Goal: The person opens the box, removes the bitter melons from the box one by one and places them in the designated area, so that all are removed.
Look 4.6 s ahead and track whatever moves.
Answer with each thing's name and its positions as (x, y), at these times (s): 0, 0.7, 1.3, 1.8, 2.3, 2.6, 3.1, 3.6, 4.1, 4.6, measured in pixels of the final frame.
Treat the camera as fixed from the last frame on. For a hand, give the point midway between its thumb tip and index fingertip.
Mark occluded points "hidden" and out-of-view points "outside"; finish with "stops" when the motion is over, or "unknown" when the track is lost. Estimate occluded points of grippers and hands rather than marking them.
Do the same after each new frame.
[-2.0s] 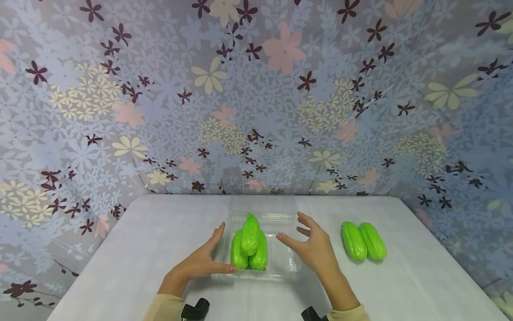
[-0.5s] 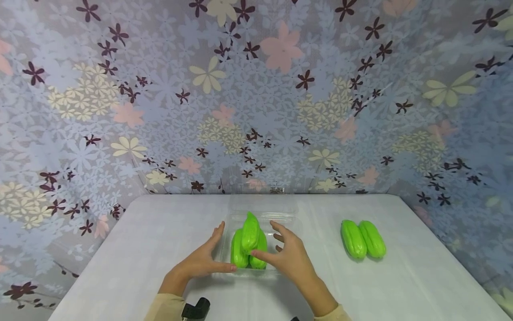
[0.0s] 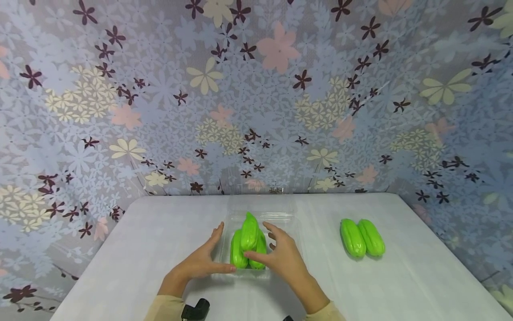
green bitter melon: (249, 234) (249, 234) (248, 233) (250, 233) (251, 234) (253, 234) (270, 222) (286, 216) (301, 216) (312, 218)
right hand: (260, 235) (255, 231) (251, 234) (252, 235) (254, 238) (257, 235) (273, 224) (292, 218) (306, 216) (317, 219)

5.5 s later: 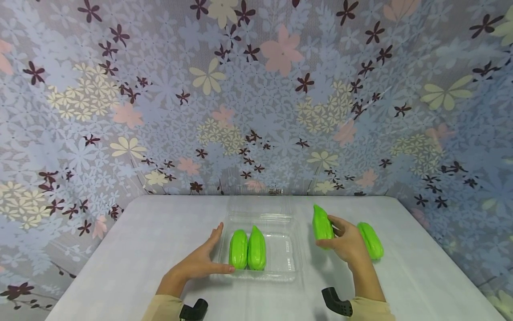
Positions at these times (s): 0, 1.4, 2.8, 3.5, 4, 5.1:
green bitter melon: (323, 226) (333, 236) (327, 240) stops
right hand: (327, 228) (337, 236) (336, 236) (328, 227) (318, 220) (292, 224)

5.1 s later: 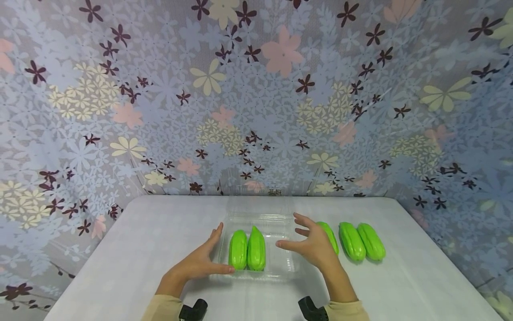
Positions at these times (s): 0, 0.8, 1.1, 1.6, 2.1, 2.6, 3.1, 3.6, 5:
green bitter melon: (256, 250) (256, 250) (256, 250) (256, 250) (256, 250) (256, 250) (256, 248) (258, 248) (266, 234)
right hand: (292, 225) (278, 232) (272, 235) (264, 241) unknown

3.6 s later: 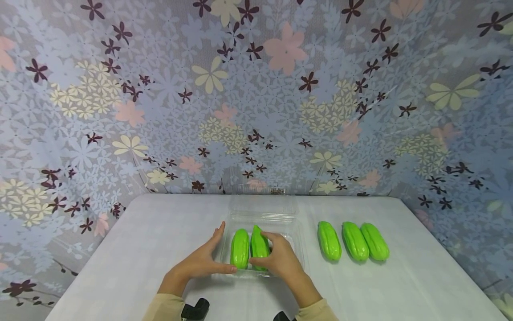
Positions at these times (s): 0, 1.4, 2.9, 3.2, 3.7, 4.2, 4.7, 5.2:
green bitter melon: (260, 248) (268, 234) (291, 226) (296, 224) (306, 223) (315, 223) (328, 226) (340, 230)
right hand: (262, 245) (270, 230) (296, 223) (301, 222) (311, 220) (319, 220) (332, 222) (347, 227)

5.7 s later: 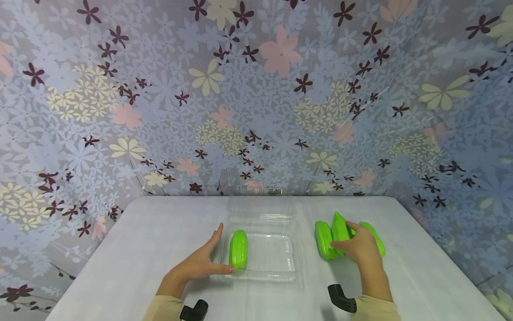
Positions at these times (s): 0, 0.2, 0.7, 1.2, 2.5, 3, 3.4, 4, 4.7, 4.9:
right hand: (346, 231) (347, 231) (347, 231) (343, 218) (310, 215) (291, 220) (272, 230) (256, 239) (247, 242) (245, 244)

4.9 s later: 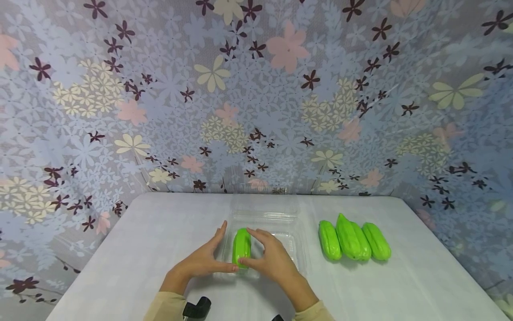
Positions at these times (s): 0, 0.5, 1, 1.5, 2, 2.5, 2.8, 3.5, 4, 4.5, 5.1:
green bitter melon: (242, 248) (242, 247) (242, 247) (244, 245) (255, 236) (269, 230) (276, 229) (298, 227) (317, 225) (347, 221) (381, 225)
right hand: (249, 242) (244, 245) (244, 249) (246, 247) (258, 237) (273, 229) (280, 227) (303, 226) (323, 223) (352, 218) (391, 218)

